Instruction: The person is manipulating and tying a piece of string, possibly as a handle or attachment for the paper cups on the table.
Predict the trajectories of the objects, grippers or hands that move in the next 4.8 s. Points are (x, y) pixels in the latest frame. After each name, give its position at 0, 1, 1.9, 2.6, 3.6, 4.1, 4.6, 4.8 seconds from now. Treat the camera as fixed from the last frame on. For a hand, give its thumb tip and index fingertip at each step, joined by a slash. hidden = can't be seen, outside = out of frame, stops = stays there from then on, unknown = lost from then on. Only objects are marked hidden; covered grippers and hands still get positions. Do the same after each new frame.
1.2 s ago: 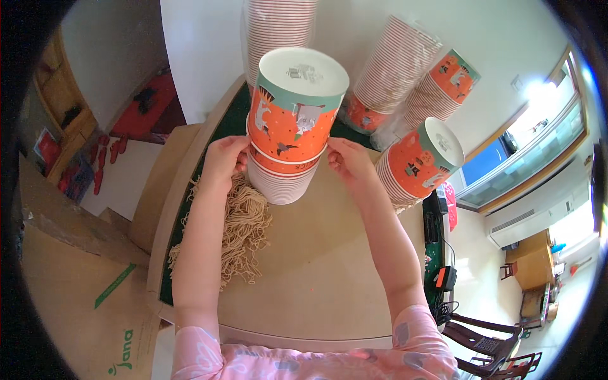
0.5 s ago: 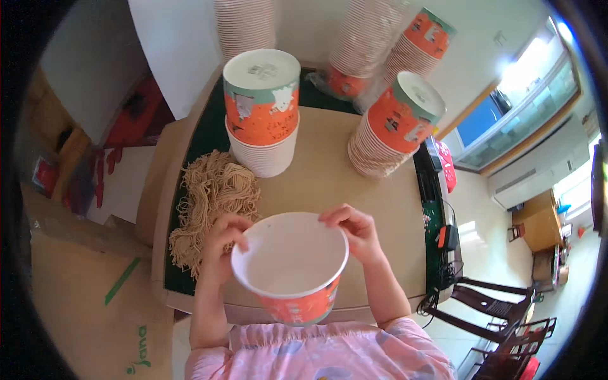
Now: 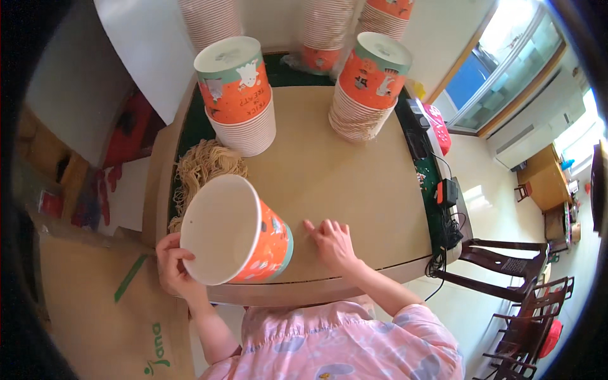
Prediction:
orange and green paper bucket: (236, 233) (309, 211) stops
piece of beige string: hidden hidden hidden (287, 261) (373, 228) (389, 237) (377, 238) (375, 238)
left hand: (196, 250)/(191, 258) (242, 225)/(244, 210) (232, 234)/(230, 232) (316, 308)/(313, 305) (278, 249)/(280, 246) (301, 253)/(302, 242) (316, 271)/(315, 269) (314, 267)/(313, 266)
right hand: (320, 242)/(307, 222) (413, 190)/(416, 180) (369, 227)/(372, 223) (307, 274)/(303, 285) (376, 233)/(378, 228) (333, 253)/(333, 253) (324, 269)/(325, 267) (319, 271)/(321, 268)

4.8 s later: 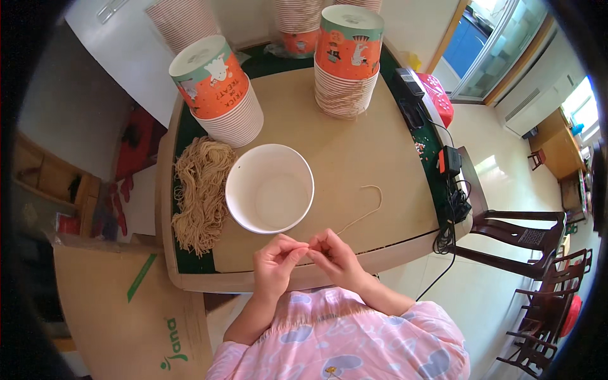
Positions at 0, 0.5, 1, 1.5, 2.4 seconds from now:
left hand: (305, 249)/(303, 248) (305, 246)/(299, 253) (307, 244)/(302, 251) (306, 247)/(304, 246) (290, 211)/(295, 203)
right hand: (310, 253)/(312, 249) (310, 252)/(311, 249) (311, 252)/(313, 249) (314, 249)/(317, 246) (308, 216)/(312, 218)

